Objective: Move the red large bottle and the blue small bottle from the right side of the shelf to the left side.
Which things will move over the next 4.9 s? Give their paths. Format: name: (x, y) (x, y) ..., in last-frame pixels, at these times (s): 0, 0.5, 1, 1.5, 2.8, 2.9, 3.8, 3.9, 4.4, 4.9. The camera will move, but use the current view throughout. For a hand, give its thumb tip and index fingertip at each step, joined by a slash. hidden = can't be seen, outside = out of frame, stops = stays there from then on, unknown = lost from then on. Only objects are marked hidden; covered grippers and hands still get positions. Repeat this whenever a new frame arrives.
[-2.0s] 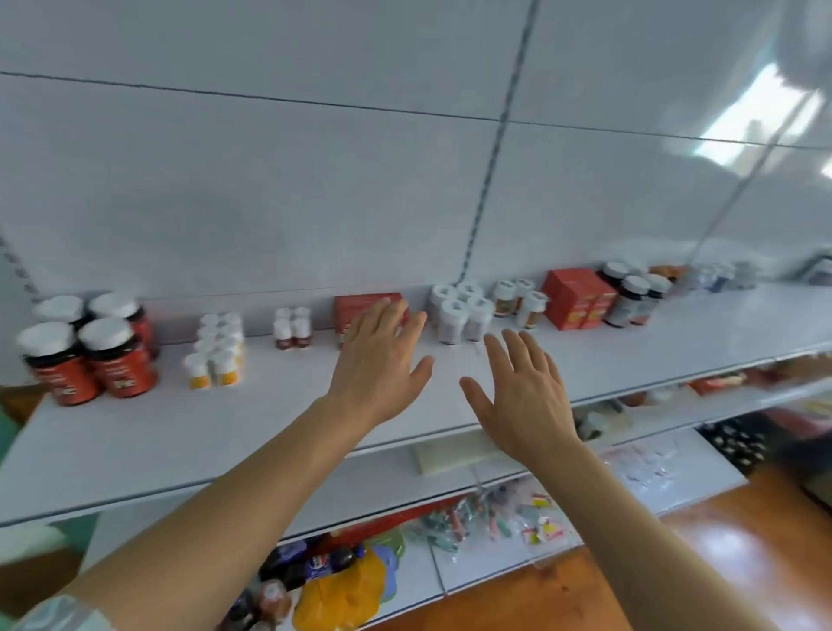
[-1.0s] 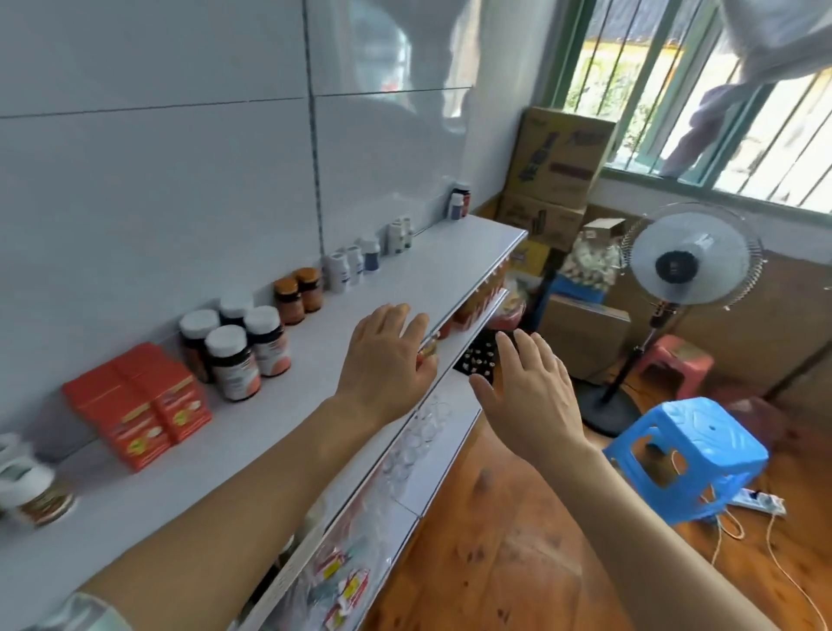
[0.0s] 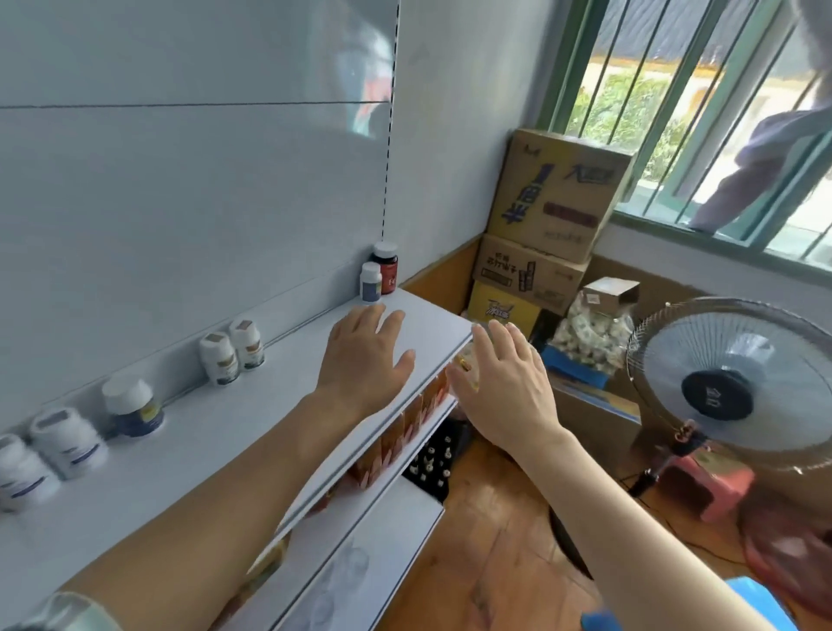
large red Fe bottle with white cap: (385, 267) (385, 267) (385, 267) (385, 268) (344, 369) (333, 390) (264, 364) (257, 364) (245, 364) (247, 353)
small blue-label bottle with white cap: (370, 282) (370, 282) (374, 277) (378, 281) (340, 407) (326, 434) (202, 358) (194, 362) (186, 364) (187, 368)
left hand: (410, 346)/(396, 309) (403, 283)/(389, 269) (385, 275)/(369, 256) (376, 275)/(372, 270) (316, 390)/(306, 379) (302, 414)/(287, 405) (195, 361)/(182, 341) (189, 366)/(177, 347) (172, 378)/(174, 369) (175, 386)/(165, 365)
right hand: (453, 361)/(478, 319) (440, 277)/(451, 251) (413, 256)/(401, 233) (390, 256)/(387, 249) (338, 347)/(314, 335) (327, 370)/(300, 358) (264, 348)/(245, 334) (256, 348)/(240, 331) (242, 347)/(229, 332) (247, 338)/(238, 320)

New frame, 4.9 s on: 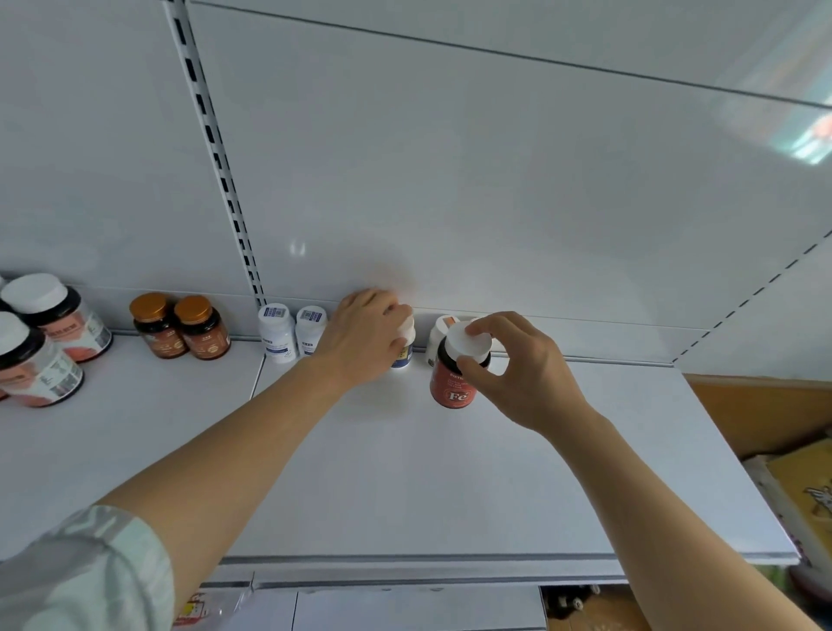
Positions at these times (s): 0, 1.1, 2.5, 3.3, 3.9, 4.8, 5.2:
large red Fe bottle with white cap: (458, 368) (50, 487) outside outside outside outside outside
small blue-label bottle with white cap: (403, 345) (303, 432) hidden hidden hidden hidden hidden
left hand: (391, 346)/(397, 322) outside unknown
right hand: (465, 359)/(472, 333) (12, 489)/(25, 434) outside outside outside outside outside

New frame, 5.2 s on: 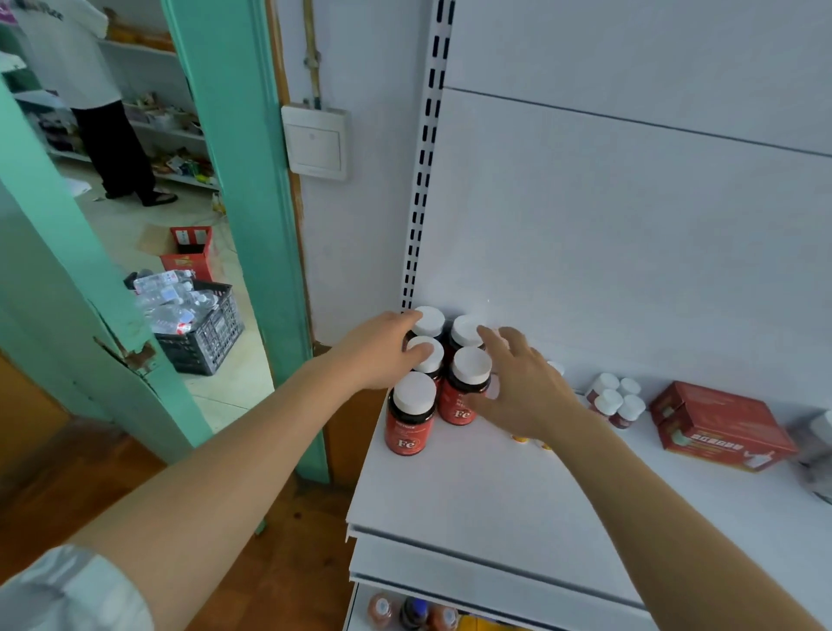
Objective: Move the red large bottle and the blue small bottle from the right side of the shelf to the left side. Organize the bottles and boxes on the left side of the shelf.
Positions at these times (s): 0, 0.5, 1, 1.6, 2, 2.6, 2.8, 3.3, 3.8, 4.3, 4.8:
left hand: (432, 342)/(422, 305) (434, 350)/(430, 313) (431, 350)/(428, 312) (427, 404)/(426, 331) (411, 416)/(429, 356) (463, 399)/(473, 345) (534, 420)/(543, 371) (521, 423)/(523, 386) (524, 421)/(524, 391) (548, 397)/(537, 366) (533, 372)/(532, 363)
right hand: (467, 394)/(481, 325) (465, 392)/(470, 330) (464, 393)/(471, 330) (446, 405)/(453, 356) (433, 420)/(436, 386) (507, 416)/(515, 383) (557, 434)/(566, 394) (550, 444)/(559, 394) (557, 440)/(558, 392) (585, 400)/(580, 367) (566, 379)/(557, 371)

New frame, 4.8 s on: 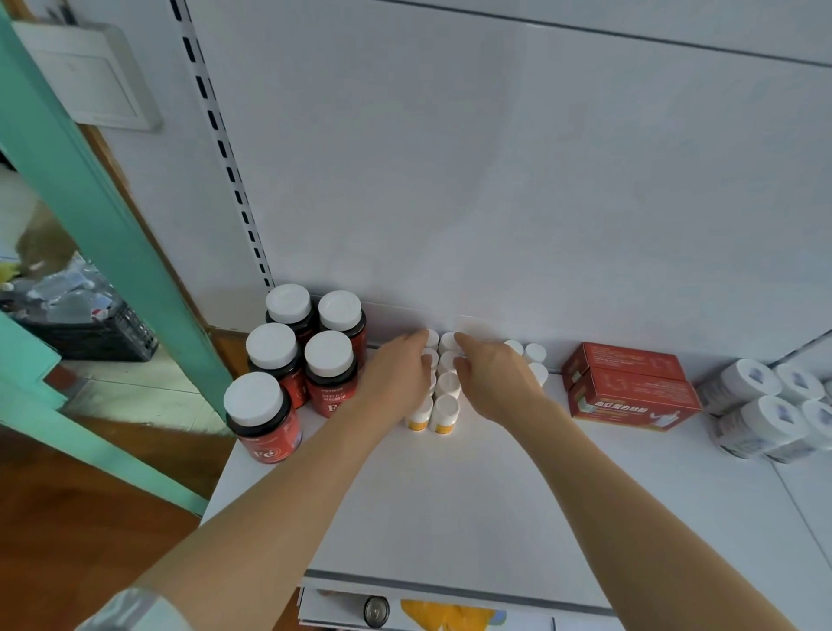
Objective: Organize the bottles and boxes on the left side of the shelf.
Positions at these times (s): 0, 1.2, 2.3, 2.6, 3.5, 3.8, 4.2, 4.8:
left hand: (424, 348)/(428, 337) (427, 373)/(425, 336) (471, 409)/(468, 363) (512, 386)/(511, 355) (496, 376)/(501, 354) (498, 381)/(500, 359) (542, 380)/(539, 340) (619, 397)/(596, 364)
right hand: (461, 354)/(456, 343) (460, 378)/(457, 349) (528, 399)/(536, 378) (554, 391)/(560, 366) (544, 390)/(542, 359) (547, 392)/(543, 357) (609, 387)/(612, 355) (673, 412)/(673, 368)

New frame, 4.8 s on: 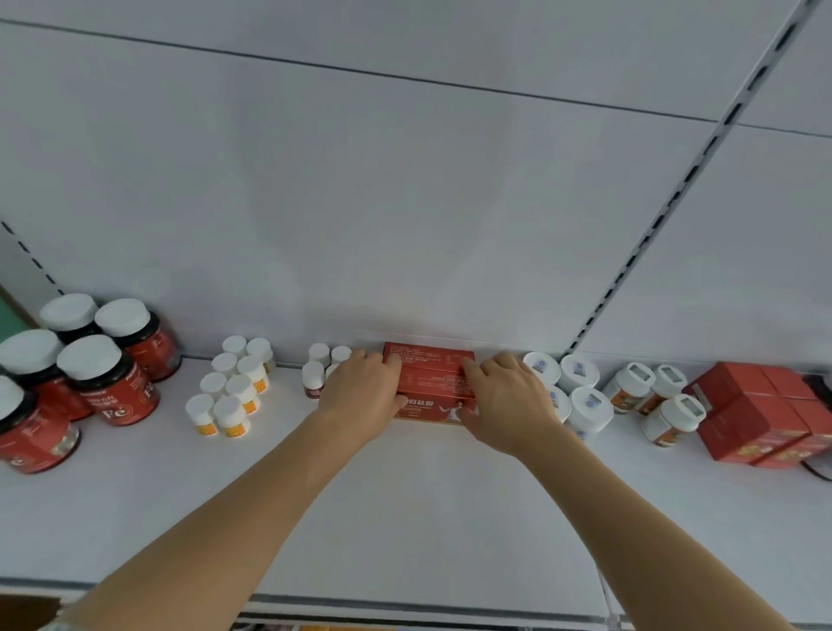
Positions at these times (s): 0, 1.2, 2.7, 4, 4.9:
left hand: (408, 391)/(392, 361) (408, 390)/(392, 356) (544, 417)/(535, 359) (658, 408)/(650, 360) (612, 403)/(628, 381)
right hand: (456, 403)/(466, 362) (451, 411)/(472, 371) (579, 422)/(583, 362) (722, 423)/(697, 376) (680, 424)/(669, 371)

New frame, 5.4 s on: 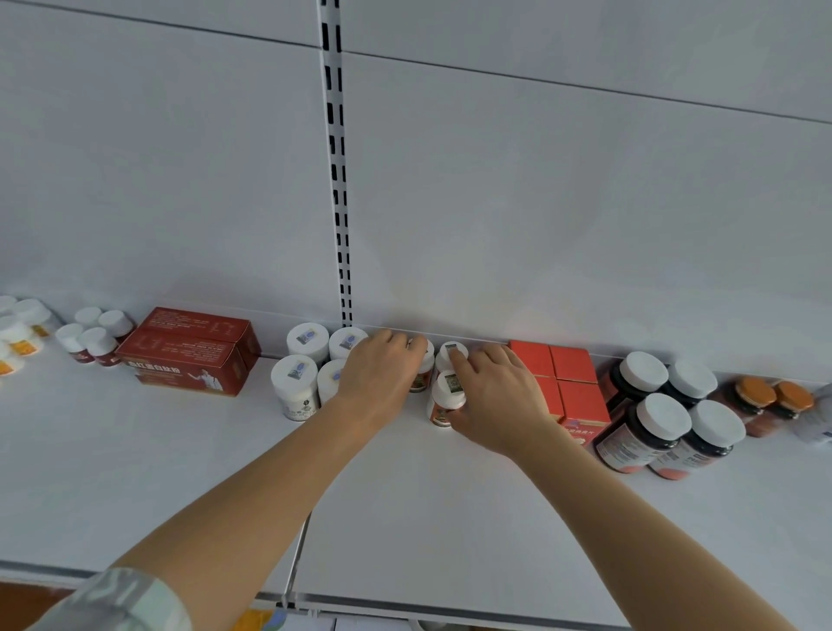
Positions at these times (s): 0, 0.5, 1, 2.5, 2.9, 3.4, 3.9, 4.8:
left hand: (379, 398)/(402, 367) (397, 383)/(404, 349) (541, 407)/(521, 343) (590, 407)/(545, 353) (671, 430)/(637, 356) (660, 444)/(648, 373) (660, 444)/(648, 372) (812, 422)/(796, 390)
right hand: (456, 407)/(461, 353) (456, 403)/(469, 352) (565, 423)/(577, 356) (603, 425)/(618, 370) (683, 440)/(701, 367) (697, 459)/(695, 375) (696, 459)/(695, 375) (830, 436)/(820, 403)

